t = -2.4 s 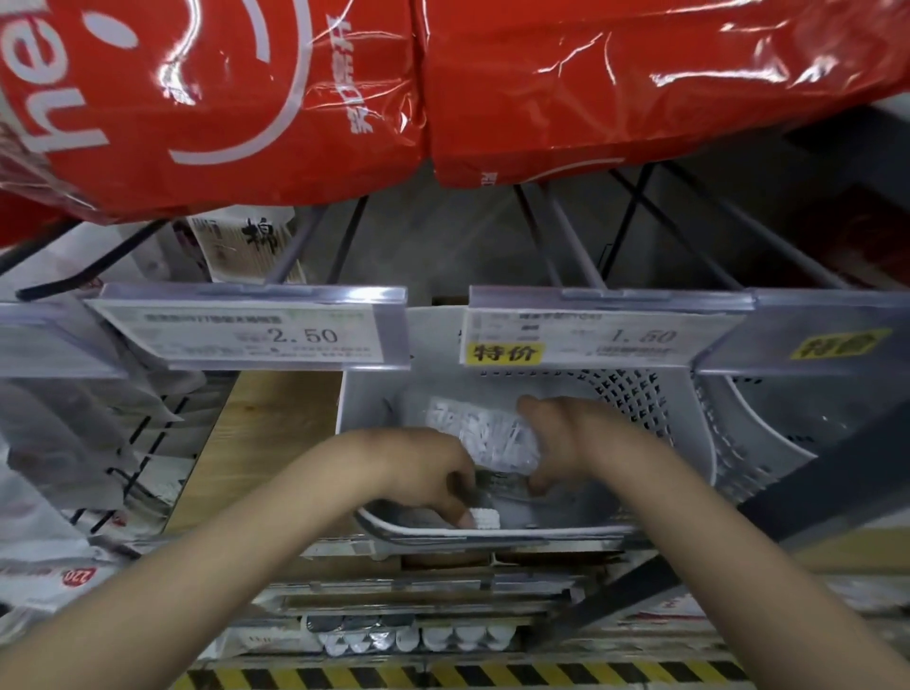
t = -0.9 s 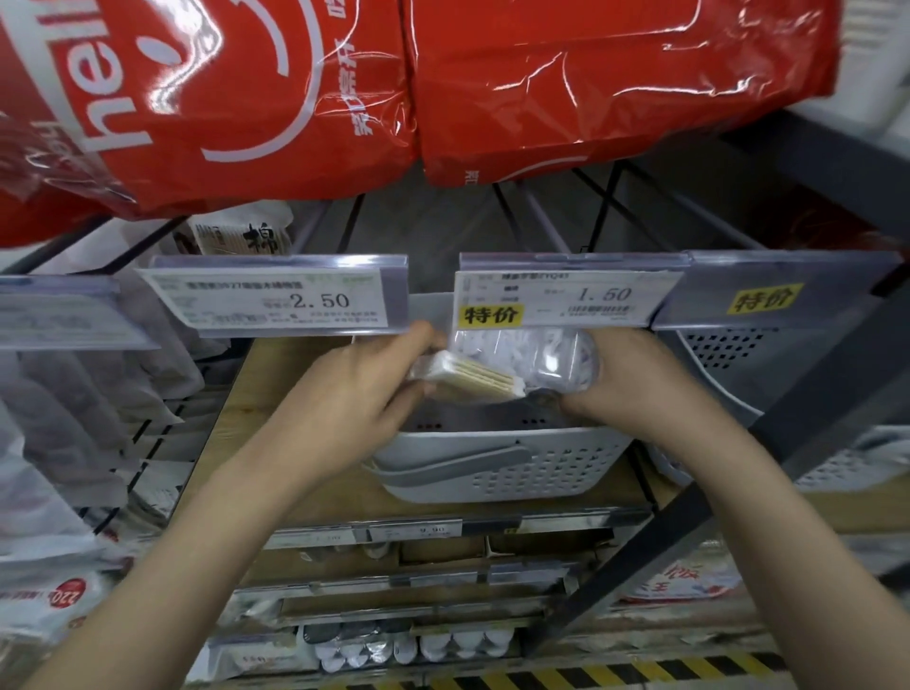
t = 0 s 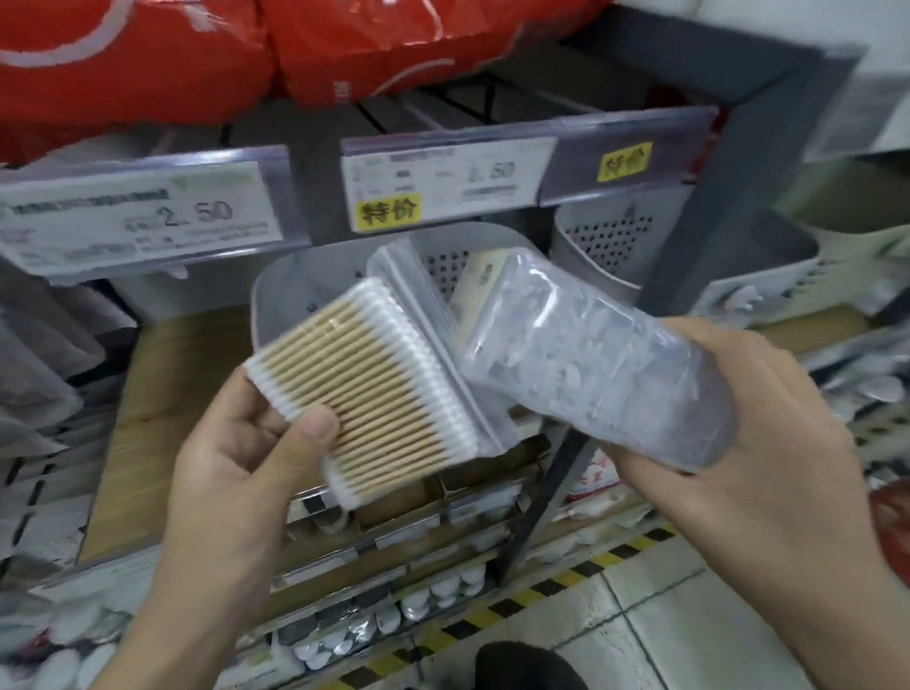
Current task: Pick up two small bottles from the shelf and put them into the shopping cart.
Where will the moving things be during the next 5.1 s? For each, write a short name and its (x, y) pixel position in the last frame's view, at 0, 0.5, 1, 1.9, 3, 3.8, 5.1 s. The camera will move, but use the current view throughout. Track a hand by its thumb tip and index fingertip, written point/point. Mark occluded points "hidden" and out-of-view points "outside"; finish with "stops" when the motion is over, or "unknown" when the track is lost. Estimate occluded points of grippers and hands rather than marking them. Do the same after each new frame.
bag of cotton swabs: (373, 387) (772, 461) outside outside outside stops
green and white toothpick pack: (590, 356) outside outside outside outside outside outside
left hand: (342, 438)/(337, 350) (787, 480)/(745, 439) outside outside outside outside outside
right hand: (613, 440)/(622, 358) outside outside outside outside outside outside

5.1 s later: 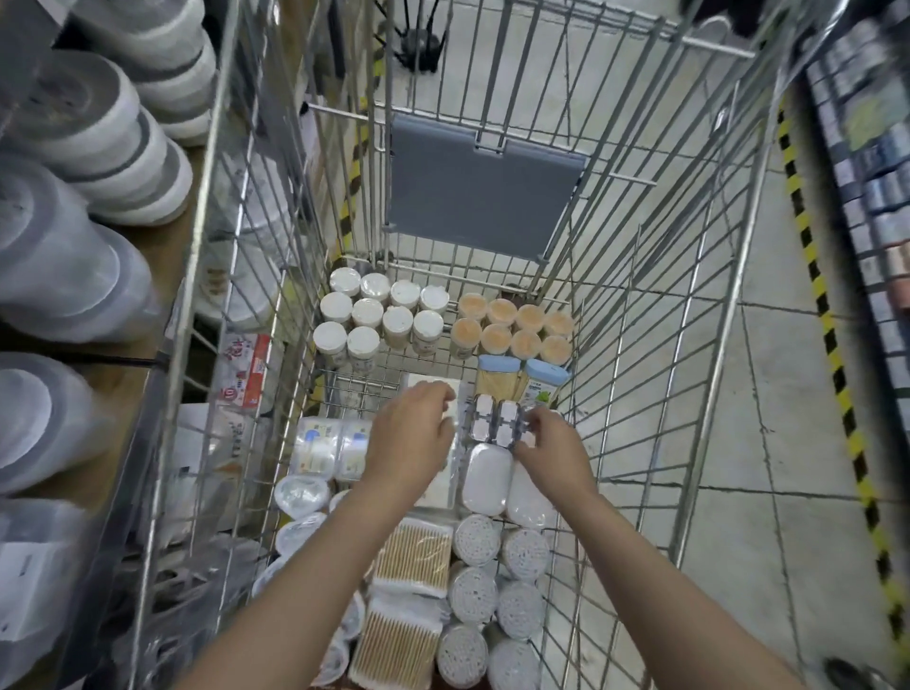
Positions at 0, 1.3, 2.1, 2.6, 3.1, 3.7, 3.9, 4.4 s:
blue-lidded toothpick box: (498, 377) (498, 376) (509, 374) (480, 351) hidden hidden hidden hidden
blue-lidded toothpick box with green label: (543, 383) (542, 380) (535, 380) (584, 363) hidden hidden hidden hidden
left hand: (453, 406)/(459, 383) (492, 394)/(487, 377) (516, 371)/(495, 354) (483, 358)/(479, 334) unknown
right hand: (515, 439)/(523, 411) (530, 387)/(544, 370) (550, 385)/(554, 360) (581, 370)/(603, 336) unknown

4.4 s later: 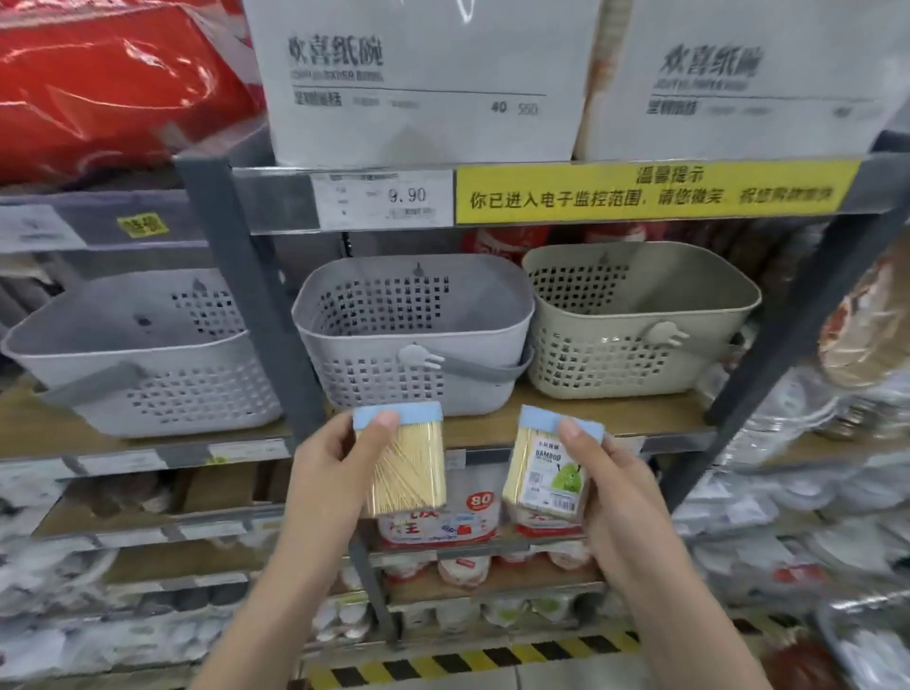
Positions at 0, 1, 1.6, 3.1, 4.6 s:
blue-lidded toothpick box: (402, 458) (580, 302) (559, 327) (562, 323) hidden
blue-lidded toothpick box with green label: (553, 465) (635, 301) (608, 320) (612, 322) hidden
left hand: (394, 403)/(409, 416) (588, 285)/(570, 275) (549, 319)/(540, 310) (567, 285)/(570, 291) outside
right hand: (567, 427)/(549, 421) (631, 283)/(632, 276) (603, 338)/(591, 333) (594, 309)/(590, 301) outside

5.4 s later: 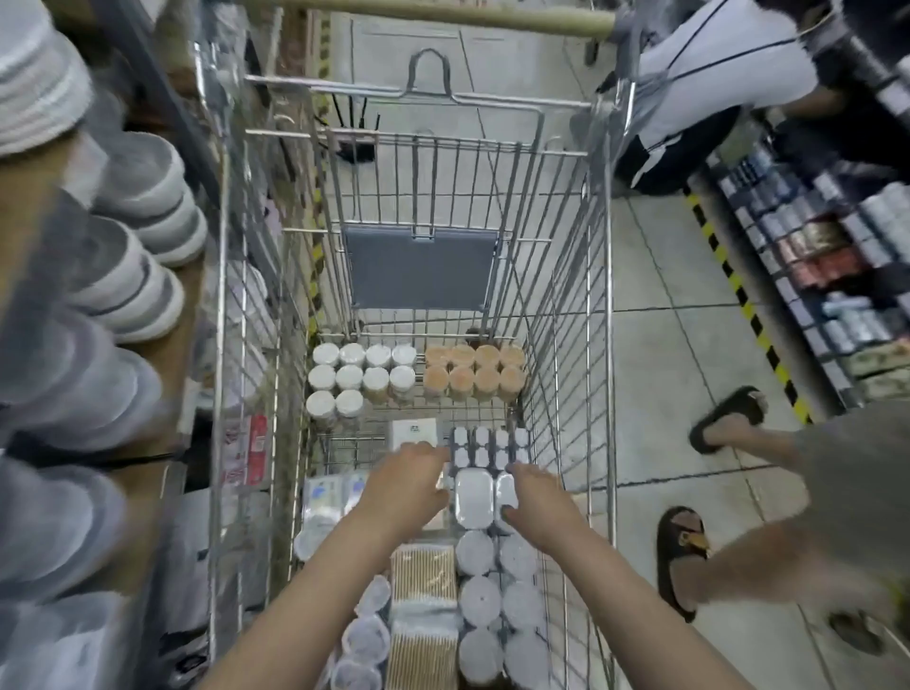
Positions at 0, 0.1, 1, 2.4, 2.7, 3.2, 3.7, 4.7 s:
clear toothpick box with white caps: (461, 447) (461, 447) (463, 442) (424, 346) (367, 346) outside hidden hidden
clear toothpick box with white caps: (482, 447) (482, 447) (482, 442) (467, 390) (479, 387) (427, 642) hidden hidden
left hand: (443, 478)/(446, 455) (450, 454)/(452, 432) (460, 449)/(461, 417) (402, 349)/(401, 314) (316, 352)/(339, 310) outside/(174, 460) unknown
right hand: (505, 498)/(505, 462) (498, 474)/(498, 444) (478, 460)/(476, 420) (469, 382)/(483, 365) (496, 371)/(510, 355) (464, 494)/(402, 524) unknown

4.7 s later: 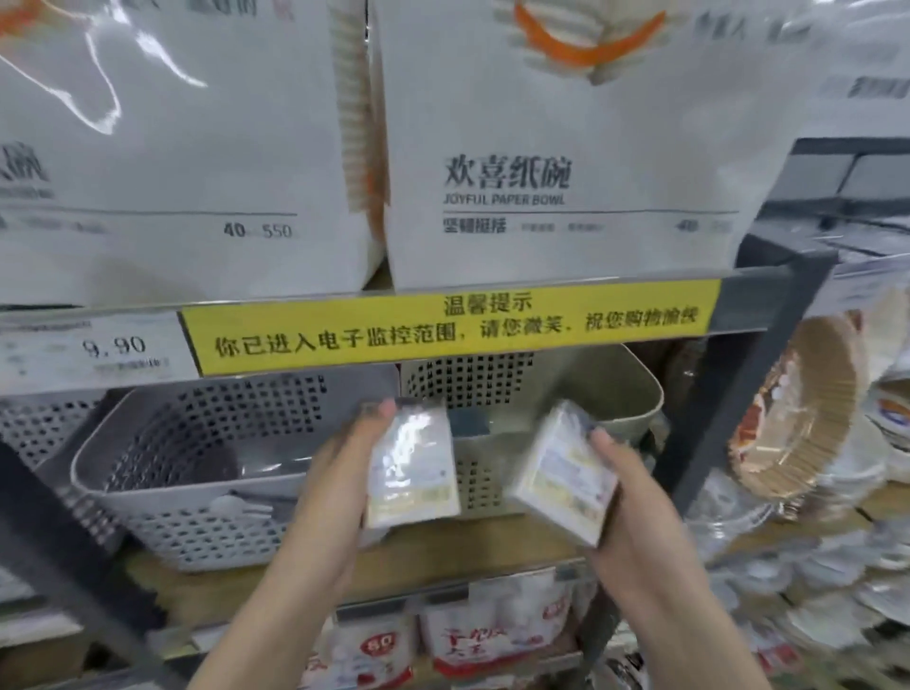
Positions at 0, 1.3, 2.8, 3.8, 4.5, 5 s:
clear toothpick box with white caps: (412, 464) (490, 420) (452, 432) hidden hidden hidden
clear toothpick box with white caps: (564, 474) (545, 402) (502, 428) hidden hidden hidden
left hand: (395, 399)/(414, 416) (483, 428)/(482, 413) (450, 422)/(447, 424) (524, 436)/(526, 396) outside outside
right hand: (586, 436)/(555, 428) (547, 393)/(552, 374) (484, 451)/(483, 467) (656, 520)/(649, 482) outside outside

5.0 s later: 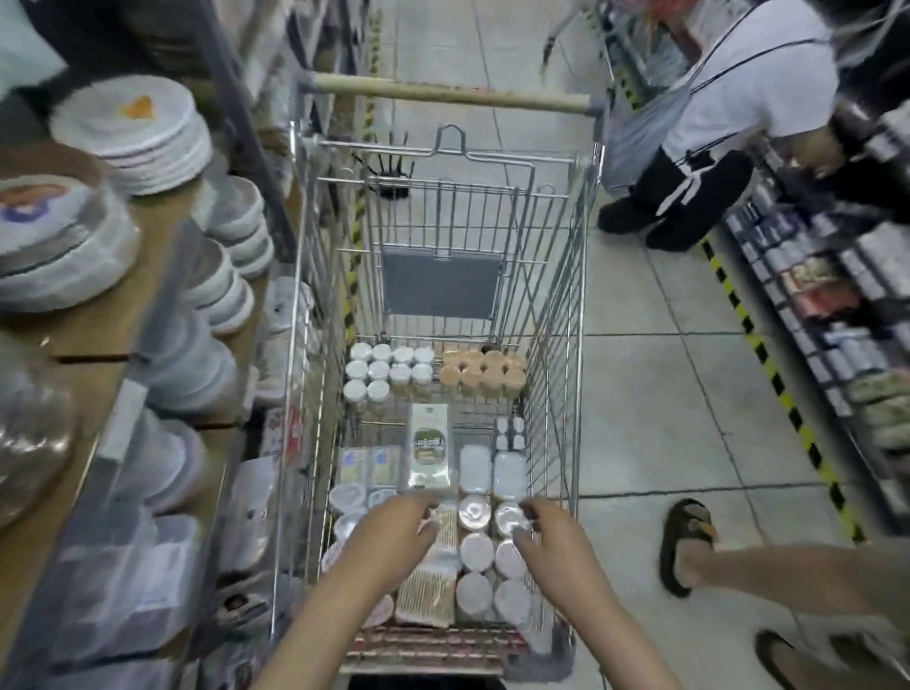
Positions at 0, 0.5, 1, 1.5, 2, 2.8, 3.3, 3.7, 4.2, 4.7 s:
clear toothpick box with white caps: (502, 434) (502, 434) (502, 431) (486, 396) (450, 354) (277, 492) hidden hidden hidden hidden
clear toothpick box with white caps: (518, 434) (518, 434) (517, 426) (515, 431) (491, 387) (409, 448) outside hidden hidden hidden
left hand: (440, 513)/(444, 494) (470, 421)/(488, 415) (484, 424)/(511, 415) (483, 394)/(482, 379) (452, 355)/(444, 343) (267, 450)/(265, 455) unknown
right hand: (514, 523)/(515, 501) (510, 444)/(522, 433) (515, 434)/(524, 426) (508, 454)/(517, 439) (489, 383)/(499, 378) (412, 407)/(411, 411) outside unknown

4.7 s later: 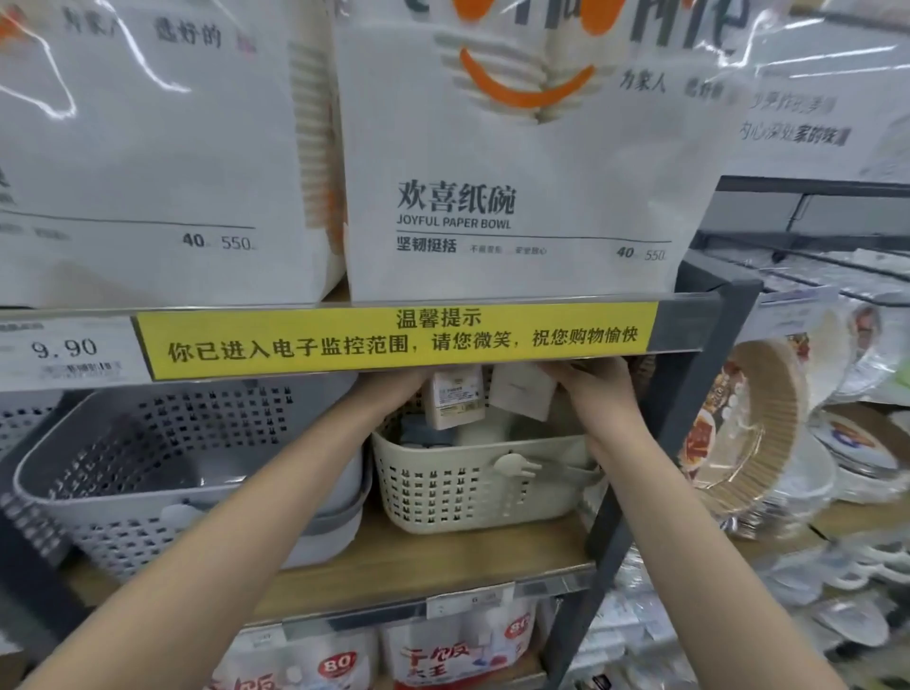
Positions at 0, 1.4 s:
clear toothpick box with white caps: (456, 394) (470, 428)
clear toothpick box with white caps: (523, 390) (495, 429)
left hand: (463, 352)/(452, 349) (458, 422)/(463, 404)
right hand: (531, 351)/(546, 336) (499, 441)/(497, 433)

